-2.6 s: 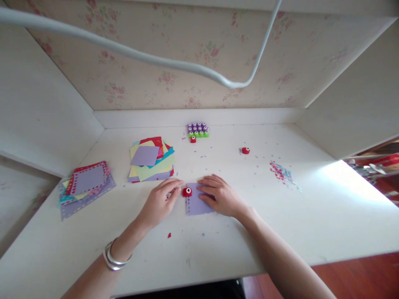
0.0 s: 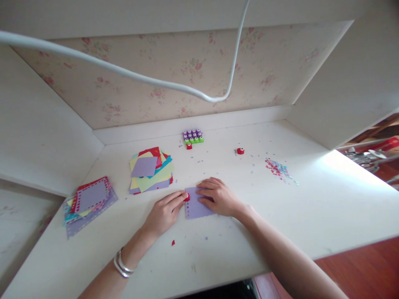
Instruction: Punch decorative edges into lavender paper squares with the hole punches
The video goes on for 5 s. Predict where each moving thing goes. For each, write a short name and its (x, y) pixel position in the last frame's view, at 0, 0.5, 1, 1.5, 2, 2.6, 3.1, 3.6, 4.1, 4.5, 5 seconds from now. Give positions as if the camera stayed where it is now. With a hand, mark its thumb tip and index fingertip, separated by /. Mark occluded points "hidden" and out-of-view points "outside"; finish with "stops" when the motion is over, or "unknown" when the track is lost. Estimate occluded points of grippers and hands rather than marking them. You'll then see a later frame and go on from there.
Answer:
red craft punch: (186, 197) (186, 196) (184, 196) (182, 195) (174, 193) (170, 192) (169, 191) (168, 191) (168, 191) (168, 191) (170, 193)
left hand: (183, 203)/(190, 196) (183, 202)/(190, 195) (182, 201)/(186, 193) (180, 200)/(184, 193) (172, 197)/(172, 189) (168, 196)/(171, 188) (184, 199)/(186, 196) (185, 200)/(188, 202) (210, 167)/(213, 170) (234, 160)/(240, 157) (176, 185)/(175, 179)
right hand: (201, 200)/(196, 195) (201, 199)/(196, 195) (201, 198)/(196, 195) (201, 197)/(195, 193) (201, 197)/(195, 193) (201, 195)/(195, 189) (200, 193)/(199, 191) (204, 187)/(204, 190) stops

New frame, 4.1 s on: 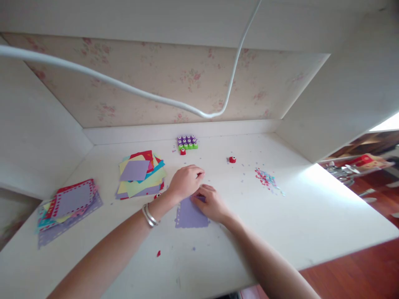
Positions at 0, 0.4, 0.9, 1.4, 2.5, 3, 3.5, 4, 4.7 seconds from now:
lavender paper square: (191, 213) (191, 213) (191, 213) (191, 213) (191, 213) (191, 213) (191, 213) (192, 206) (200, 205)
red craft punch: (157, 197) (157, 197) (160, 199) (170, 190) hidden (228, 159) stops
red craft punch: (183, 152) (183, 152) (183, 152) (183, 152) (183, 152) (183, 152) (183, 152) (181, 159) (178, 193)
left hand: (202, 174)/(205, 178) (226, 168)/(231, 166) (167, 192)/(166, 185) (168, 191)/(172, 185) unknown
right hand: (194, 198)/(194, 200) (197, 198)/(194, 199) (194, 197)/(195, 199) (194, 198)/(195, 200) (194, 199)/(194, 197) (195, 199)/(194, 197) (194, 199)/(193, 198) (197, 192)/(197, 193) (199, 189)/(197, 189)

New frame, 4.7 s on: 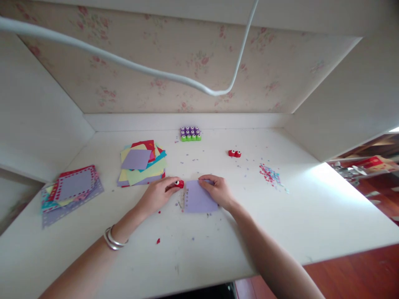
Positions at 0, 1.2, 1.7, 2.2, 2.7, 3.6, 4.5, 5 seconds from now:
red craft punch: (179, 184) (183, 189) stops
left hand: (180, 187)/(183, 181) (183, 192)/(187, 186) (184, 193)/(186, 186) (182, 192)/(185, 185) (184, 194)/(188, 186) stops
right hand: (201, 181)/(198, 181) (202, 183)/(198, 183) (202, 182)/(199, 182) (202, 182)/(198, 183) (202, 183)/(197, 183) (202, 183)/(198, 185) (198, 188)/(193, 184) (197, 192)/(192, 189)

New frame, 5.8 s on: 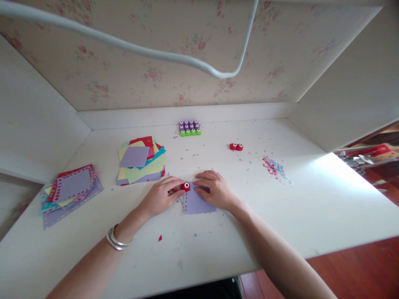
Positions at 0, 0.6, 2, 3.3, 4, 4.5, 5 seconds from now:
red craft punch: (185, 186) (187, 187) (187, 186) (187, 188) (186, 188) (185, 190) (175, 180)
left hand: (184, 191)/(188, 185) (188, 185)/(191, 186) (185, 186)/(185, 188) (185, 192)/(189, 185) (177, 195)/(186, 189) (178, 197)/(186, 192) (175, 186)/(172, 175)
right hand: (198, 188)/(193, 185) (197, 188)/(193, 185) (197, 184)/(192, 180) (199, 185)/(199, 185) (201, 193)/(193, 192) (205, 198)/(193, 199) (204, 187)/(200, 186)

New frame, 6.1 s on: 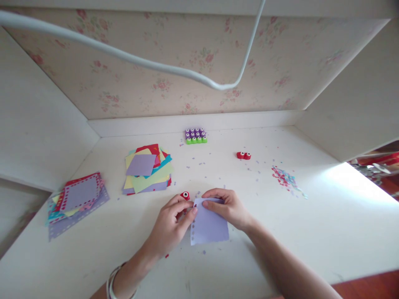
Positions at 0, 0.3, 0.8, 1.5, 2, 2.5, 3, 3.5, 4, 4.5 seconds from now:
lavender paper square: (209, 222) (210, 221) (208, 221) (208, 237) (205, 240) (200, 235) (207, 221) (208, 222) (208, 224) (208, 221)
left hand: (196, 209)/(198, 210) (194, 210)/(197, 215) (194, 209)/(196, 212) (199, 215)/(198, 222) (199, 214)/(200, 222) (198, 211)/(199, 217) (189, 204)/(191, 204) (197, 214)/(200, 215) (198, 212)/(198, 215) (197, 211)/(197, 213)
right hand: (204, 203)/(202, 200) (205, 202)/(203, 200) (204, 205)/(202, 200) (203, 217)/(196, 217) (205, 214)/(202, 221) (206, 210)/(203, 214) (217, 190)/(209, 188) (213, 196)/(207, 197) (201, 213)/(194, 212) (219, 190)/(215, 193)

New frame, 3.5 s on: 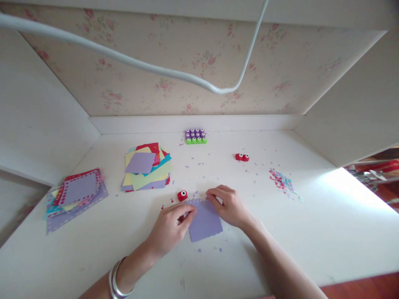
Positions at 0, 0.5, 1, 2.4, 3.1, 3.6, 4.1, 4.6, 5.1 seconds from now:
lavender paper square: (204, 220) (205, 222) (205, 219) (202, 221) (202, 221) (202, 221) (202, 221) (201, 206) (200, 199)
red craft punch: (182, 195) (182, 195) (182, 195) (188, 197) (229, 163) (231, 158) stops
green craft punch: (204, 140) (204, 140) (204, 140) (204, 140) (204, 140) (204, 140) (204, 140) (204, 140) (202, 150)
left hand: (195, 213)/(198, 214) (195, 211)/(196, 214) (194, 209)/(194, 212) (185, 203)/(186, 189) (193, 220)/(198, 217) (193, 221)/(200, 217) (193, 221)/(199, 216) (192, 219)/(198, 210) (189, 217)/(197, 214)
right hand: (210, 196)/(205, 197) (198, 211)/(192, 210) (217, 189)/(213, 192) (202, 203)/(194, 192) (232, 161)/(230, 160) (234, 157)/(234, 156) (237, 159)/(236, 155) (208, 145)/(206, 137) (204, 152)/(199, 145)

